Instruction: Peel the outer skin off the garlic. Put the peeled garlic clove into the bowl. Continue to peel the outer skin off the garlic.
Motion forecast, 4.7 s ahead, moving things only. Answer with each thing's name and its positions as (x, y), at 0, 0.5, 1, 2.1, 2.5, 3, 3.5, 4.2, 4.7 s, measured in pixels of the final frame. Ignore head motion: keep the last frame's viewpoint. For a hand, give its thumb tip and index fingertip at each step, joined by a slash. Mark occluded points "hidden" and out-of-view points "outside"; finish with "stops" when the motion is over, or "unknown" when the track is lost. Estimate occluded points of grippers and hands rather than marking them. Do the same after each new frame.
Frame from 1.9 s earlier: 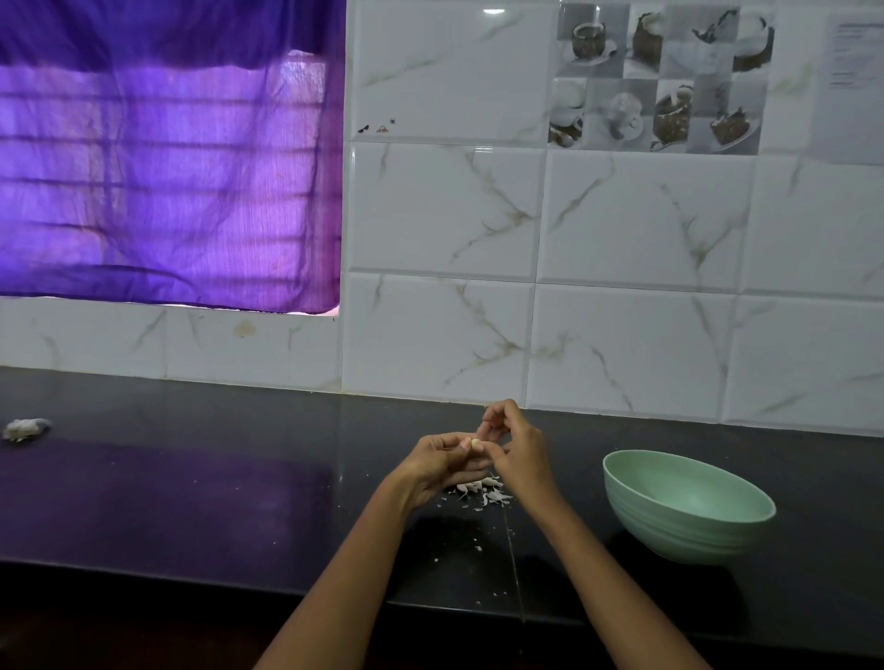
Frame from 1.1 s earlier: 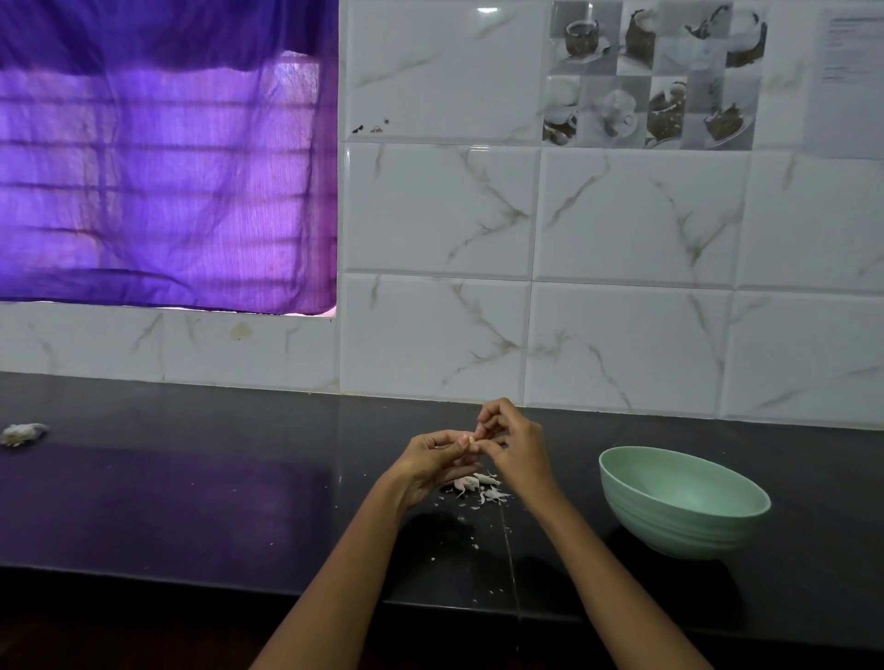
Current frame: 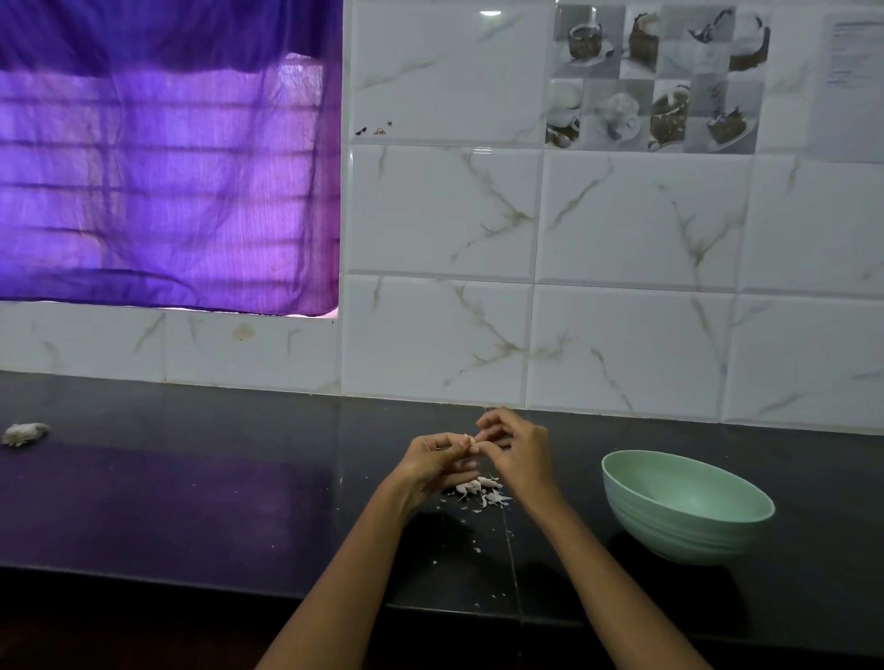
garlic clove: (472, 442) (468, 443) (468, 438) (487, 448) (607, 426) hidden hidden hidden hidden
garlic clove: hidden hidden hidden hidden (463, 485) (463, 485) (463, 485) (475, 465) (483, 452)
left hand: (471, 444)/(477, 447) (469, 448)/(471, 439) (468, 444)/(471, 438) (478, 448)/(491, 449) (595, 453)/(593, 478) (616, 474)/(618, 496) (544, 446)/(549, 457) (449, 477)/(448, 470) (476, 462)/(472, 459)
right hand: (476, 448)/(477, 430) (473, 442)/(467, 424) (501, 440)/(481, 428) (494, 450)/(484, 444) (604, 423)/(614, 427) (698, 453)/(678, 448) (637, 416)/(628, 414) (493, 472)/(476, 473) (493, 448)/(484, 432)

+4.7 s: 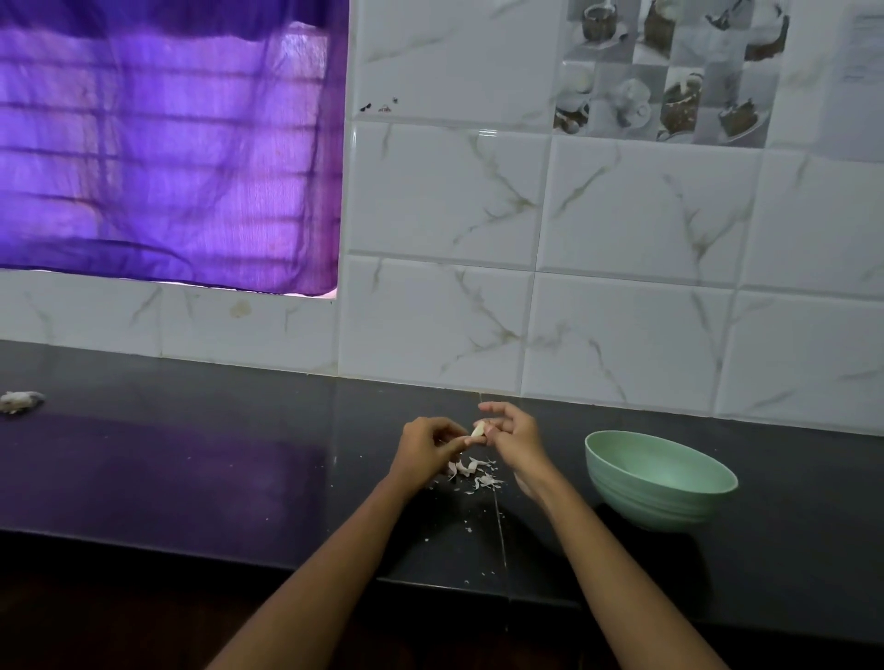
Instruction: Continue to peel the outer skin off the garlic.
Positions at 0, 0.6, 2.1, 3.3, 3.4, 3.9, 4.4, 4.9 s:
garlic clove: (478, 431) (472, 421) hidden (463, 422) (461, 423) (464, 426) (465, 427) (441, 420)
left hand: (471, 441)/(466, 438) (468, 434)/(468, 438) (442, 427)/(449, 425) (460, 420)/(469, 425) (459, 421)/(468, 425) (466, 425)/(468, 430) (466, 421)/(472, 427) (434, 413)/(445, 415)
right hand: (488, 428)/(479, 412) (465, 428)/(474, 417) (467, 460)/(459, 463) (466, 417)/(462, 412) (462, 419)/(460, 414) (463, 426)/(470, 419) (463, 419)/(474, 413) (476, 413)/(457, 415)

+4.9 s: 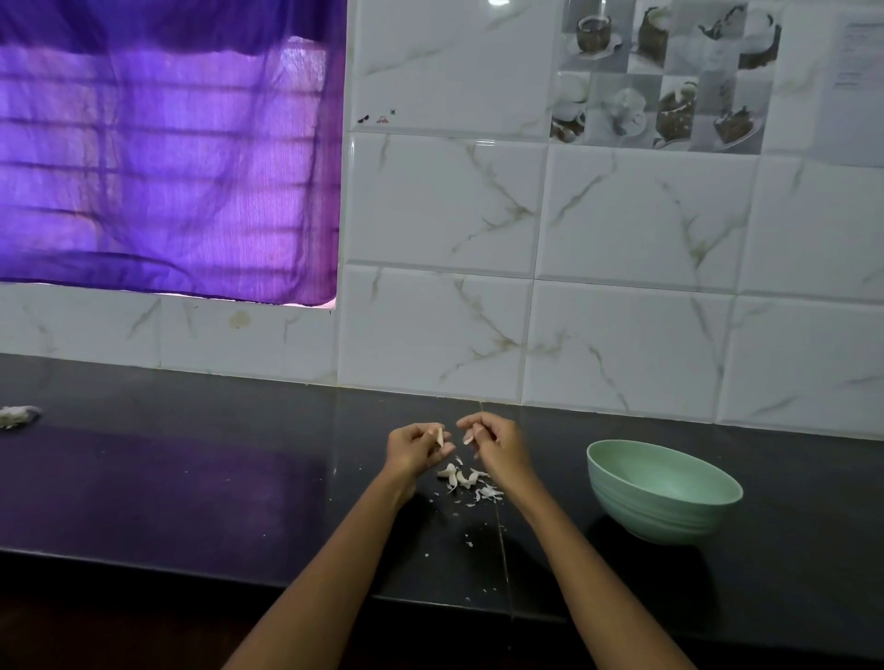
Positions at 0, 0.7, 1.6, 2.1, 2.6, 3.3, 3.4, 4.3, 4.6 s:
garlic clove: (441, 437) (456, 438) (455, 442) (457, 443) (458, 434) (449, 431) (451, 434) (460, 442) (456, 442)
left hand: (434, 429)/(445, 431) (454, 443)/(457, 438) (455, 453)/(454, 438) (458, 454)/(459, 439) (456, 440)/(465, 433) (451, 441)/(452, 432) (454, 446)/(452, 433) (459, 451)/(459, 441) (449, 443)/(459, 440)
right hand: (476, 429)/(457, 431) (466, 439)/(458, 447) (465, 443)/(456, 448) (463, 446)/(458, 446) (461, 434)/(464, 444) (475, 435)/(467, 429) (462, 429)/(460, 436) (469, 440)/(462, 442) (466, 437)/(462, 445)

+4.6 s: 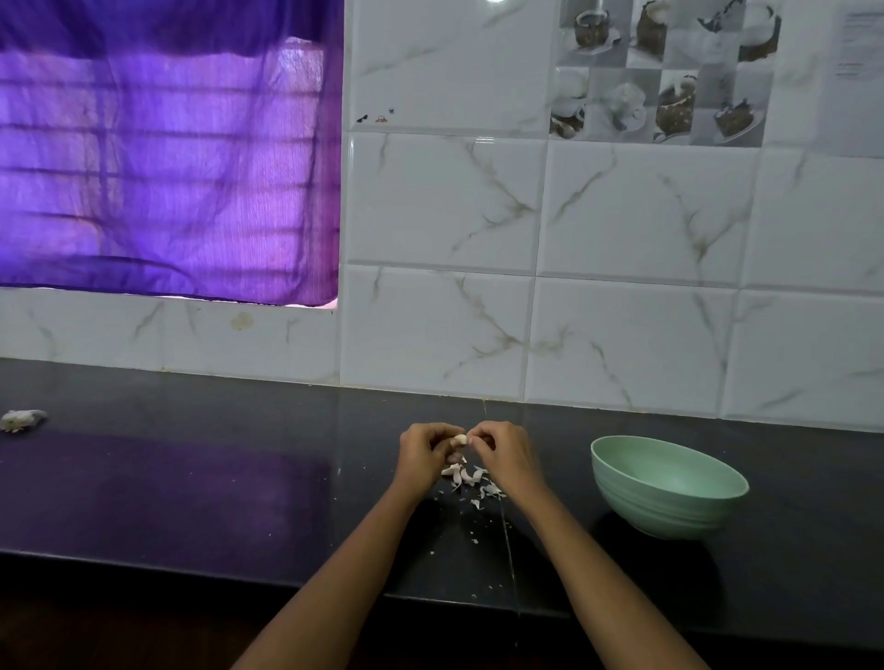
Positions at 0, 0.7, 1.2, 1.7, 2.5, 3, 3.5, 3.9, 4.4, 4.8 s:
garlic clove: (460, 439) (460, 440) (457, 430) (440, 423) (456, 439) (461, 444) (461, 442) (454, 434) (462, 438) (464, 434)
left hand: (453, 440)/(463, 437) (449, 439)/(465, 442) (446, 427)/(463, 441) (429, 421)/(445, 427) (444, 430)/(454, 451) (448, 435)/(458, 452) (448, 433)/(460, 449) (443, 427)/(455, 440) (460, 440)/(471, 440) (465, 442)/(470, 440)

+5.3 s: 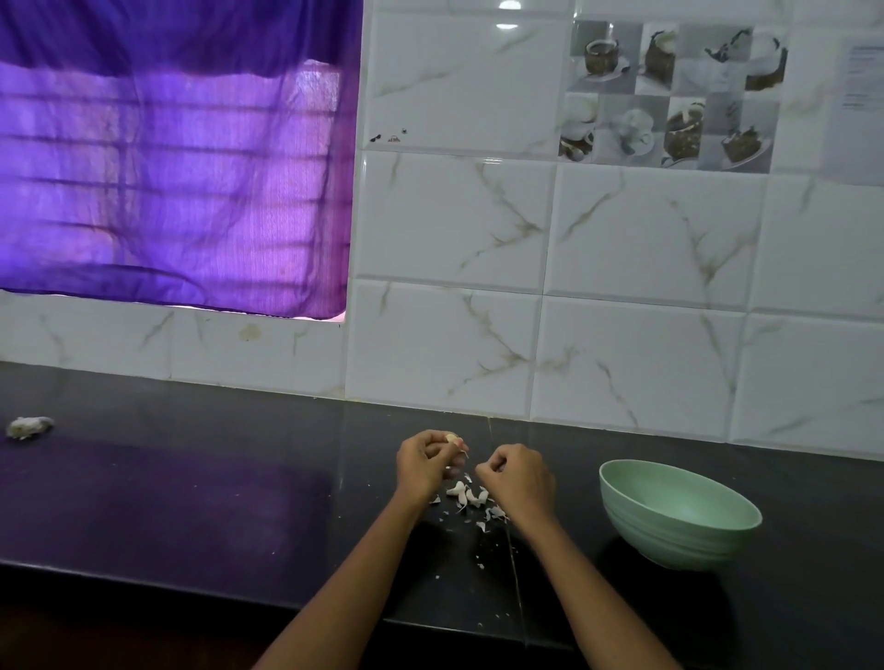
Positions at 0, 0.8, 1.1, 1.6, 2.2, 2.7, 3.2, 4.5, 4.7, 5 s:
garlic clove: (453, 439) (465, 455) (467, 457) (470, 463) (469, 457) (468, 467) (467, 458) (477, 461) (481, 460) (480, 447)
left hand: (458, 445)/(460, 448) (477, 460)/(465, 460) (477, 469)/(469, 461) (480, 474)/(468, 468) (473, 467)/(474, 459) (465, 472)/(469, 466) (463, 467)/(471, 462) (468, 463)/(471, 481) (462, 473)/(476, 483) (466, 469)/(477, 467)
right hand: (485, 466)/(487, 477) (473, 443)/(473, 465) (469, 453)/(466, 467) (473, 461)/(470, 470) (478, 450)/(475, 452) (479, 449)/(478, 455) (493, 451)/(495, 455) (470, 468)/(474, 460) (475, 468)/(476, 454) (476, 455)/(480, 440)

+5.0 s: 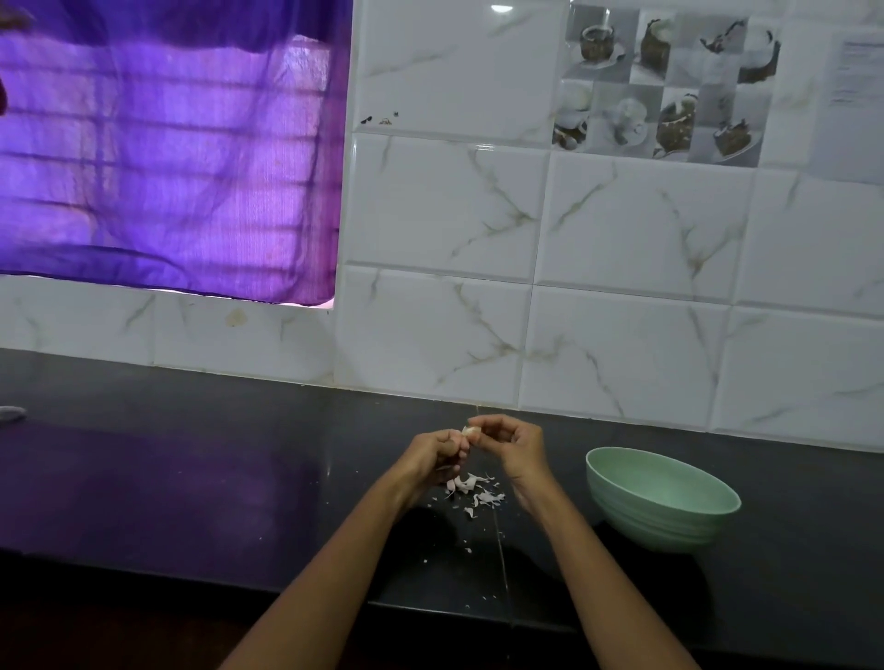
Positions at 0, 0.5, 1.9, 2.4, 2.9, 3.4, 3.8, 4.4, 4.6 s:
garlic clove: (470, 432) (482, 415) (471, 436) (468, 441) (469, 449) (467, 439) stops
left hand: (455, 455)/(466, 452) (466, 438)/(468, 455) (462, 445)/(464, 434) (467, 444)/(467, 437) (462, 448)/(467, 442) (458, 424)/(464, 436) (463, 450)/(467, 443) stops
right hand: (465, 440)/(470, 426) (478, 419)/(482, 405) (473, 446)/(474, 430) (465, 443)/(468, 448) (474, 451)/(473, 455) (470, 445)/(468, 437) (469, 444)/(459, 433) (461, 451)/(478, 414) (461, 449)/(481, 411)

